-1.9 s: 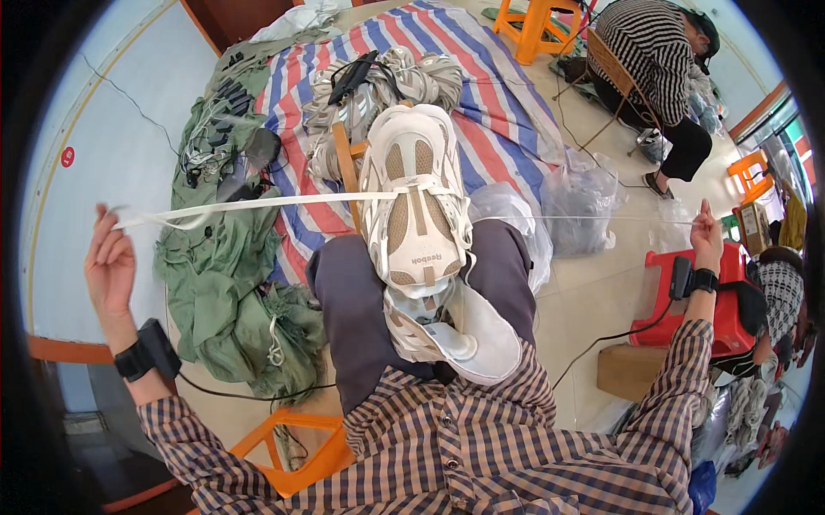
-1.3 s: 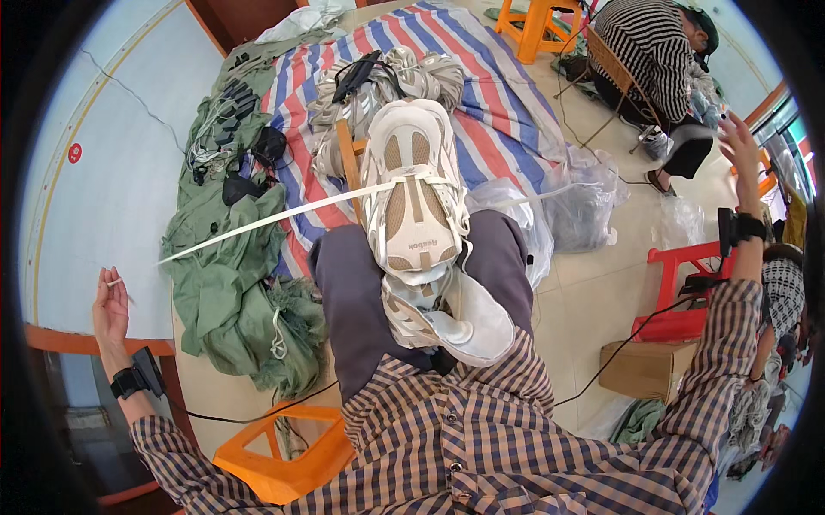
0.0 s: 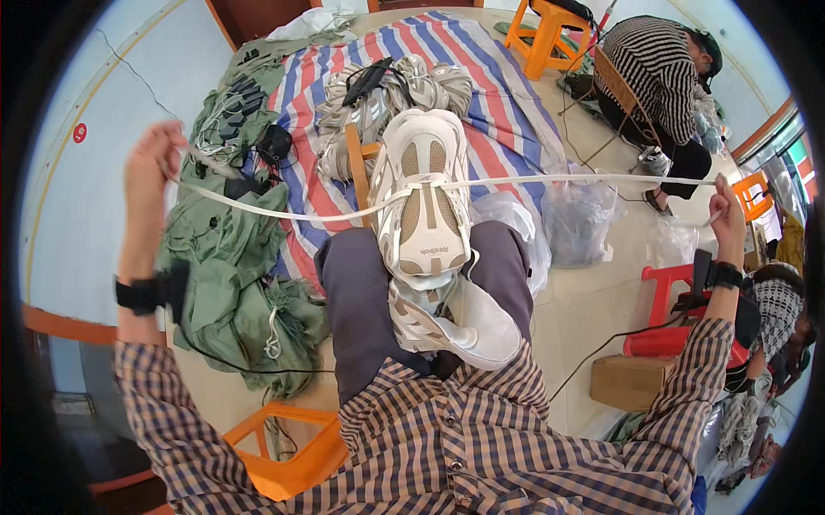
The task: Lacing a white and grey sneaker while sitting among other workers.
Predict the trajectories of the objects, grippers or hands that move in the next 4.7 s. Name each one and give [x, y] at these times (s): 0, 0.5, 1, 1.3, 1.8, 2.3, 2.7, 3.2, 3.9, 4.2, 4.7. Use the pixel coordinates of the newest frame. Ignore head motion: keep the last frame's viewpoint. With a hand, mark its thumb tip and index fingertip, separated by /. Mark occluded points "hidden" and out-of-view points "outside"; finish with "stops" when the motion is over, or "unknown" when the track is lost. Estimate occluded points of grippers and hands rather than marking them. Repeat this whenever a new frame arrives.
white flat shoelace: [423, 185] [416, 106] [448, 296] [459, 298] [425, 198] [407, 226] [417, 207] [416, 197] [437, 197] [446, 198] [404, 203]
right hand: [722, 179]/[717, 167] [356, 170]/[313, 141] [548, 491]/[525, 477] [579, 498]/[546, 495] [666, 262]/[654, 273] [579, 281]/[580, 276] [466, 236]/[468, 228] [505, 205]/[488, 209] [677, 325]/[678, 317] [672, 326]/[671, 318] [556, 228]/[550, 225]

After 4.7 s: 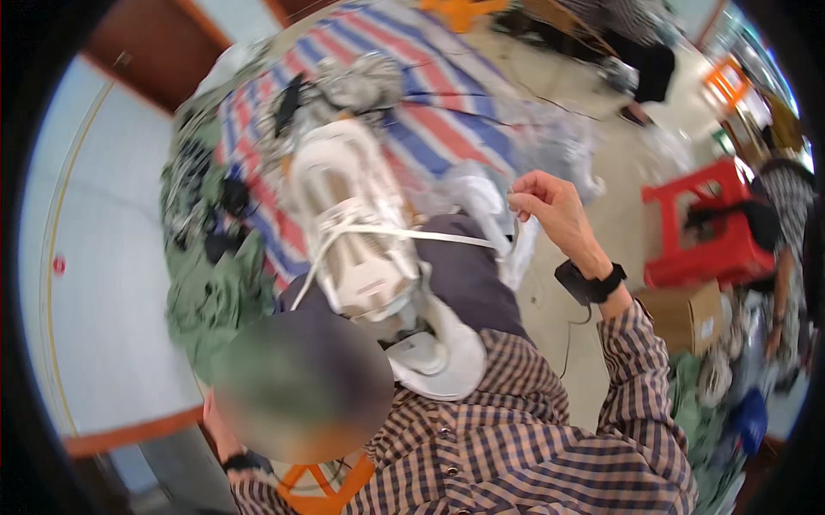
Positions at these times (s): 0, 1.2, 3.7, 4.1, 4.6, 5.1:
white and grey sneaker: [351, 229] [359, 234] [349, 225] [346, 226] [332, 231] [339, 221]
white flat shoelace: [355, 227] [359, 230] [346, 213] [342, 211] [331, 225] [339, 209]
left hand: [225, 371]/[228, 361] [324, 246]/[314, 241] [313, 236]/[309, 223] [316, 246]/[317, 229] [392, 308]/[397, 291] [363, 256]/[355, 221]
right hand: [525, 199]/[518, 198] [403, 206]/[395, 204] [372, 272]/[349, 235] [338, 244]/[348, 233] [393, 251]/[389, 226] [391, 219]/[373, 182]

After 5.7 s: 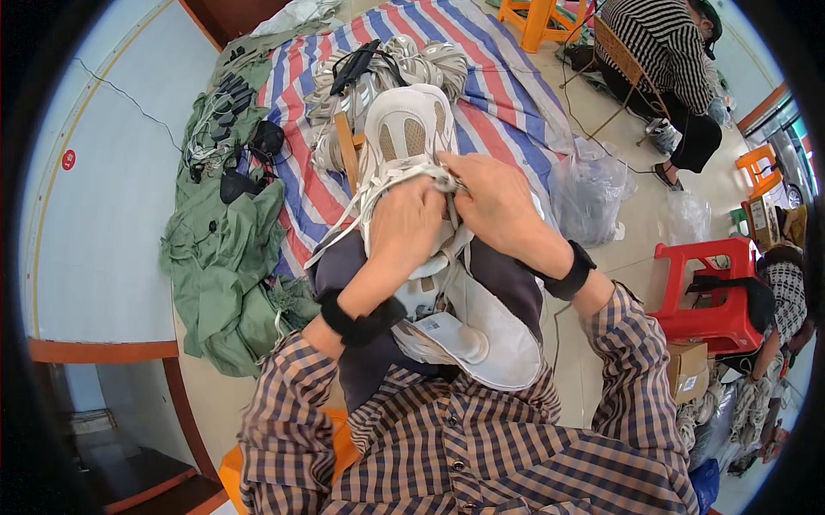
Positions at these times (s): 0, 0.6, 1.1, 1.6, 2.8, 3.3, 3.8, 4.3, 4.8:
white flat shoelace: [407, 174] [429, 159] [449, 163] [444, 173] [452, 117] [421, 170] [389, 229] [409, 179] [402, 188]
left hand: [440, 206]/[438, 205] [420, 139]/[423, 155] [436, 177]/[444, 157] [435, 198]/[445, 183] [476, 122]/[477, 152] unknown
right hand: [456, 191]/[447, 168] [470, 141]/[461, 139] [467, 154]/[447, 151] [478, 166]/[466, 168] [464, 80]/[463, 85] [412, 248]/[380, 225] [443, 153]/[439, 150] [440, 186]/[439, 171] [432, 228]/[412, 200]

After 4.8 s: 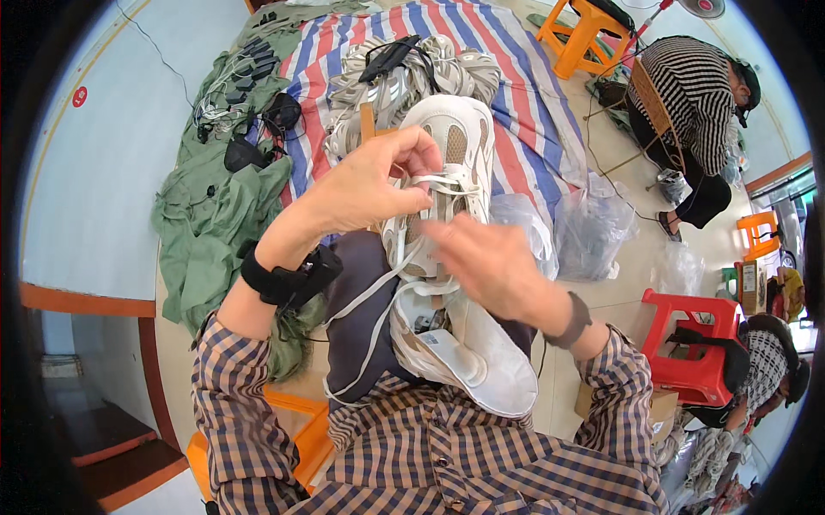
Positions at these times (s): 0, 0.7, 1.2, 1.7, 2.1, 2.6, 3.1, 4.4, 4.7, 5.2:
white flat shoelace: [432, 206] [442, 189] [449, 190] [444, 194] [453, 234] [442, 247] [443, 226] [453, 235] [456, 238] [449, 236]
left hand: [422, 195]/[431, 172] [402, 181]/[401, 172] [422, 183]/[429, 165] [428, 196]/[434, 172] [420, 217]/[440, 183] [414, 203]/[419, 174] [400, 180]/[413, 164] [404, 203]/[407, 192] [414, 200]/[411, 188] [416, 196]/[414, 186]
right hand: [452, 251]/[441, 221] [431, 270]/[416, 253] [423, 280]/[415, 269] [447, 279]/[442, 269] [486, 299]/[483, 292] [461, 332]/[459, 324] [464, 303]/[459, 292] [506, 302]/[497, 294] [500, 298]/[491, 290] [480, 280]/[472, 272]

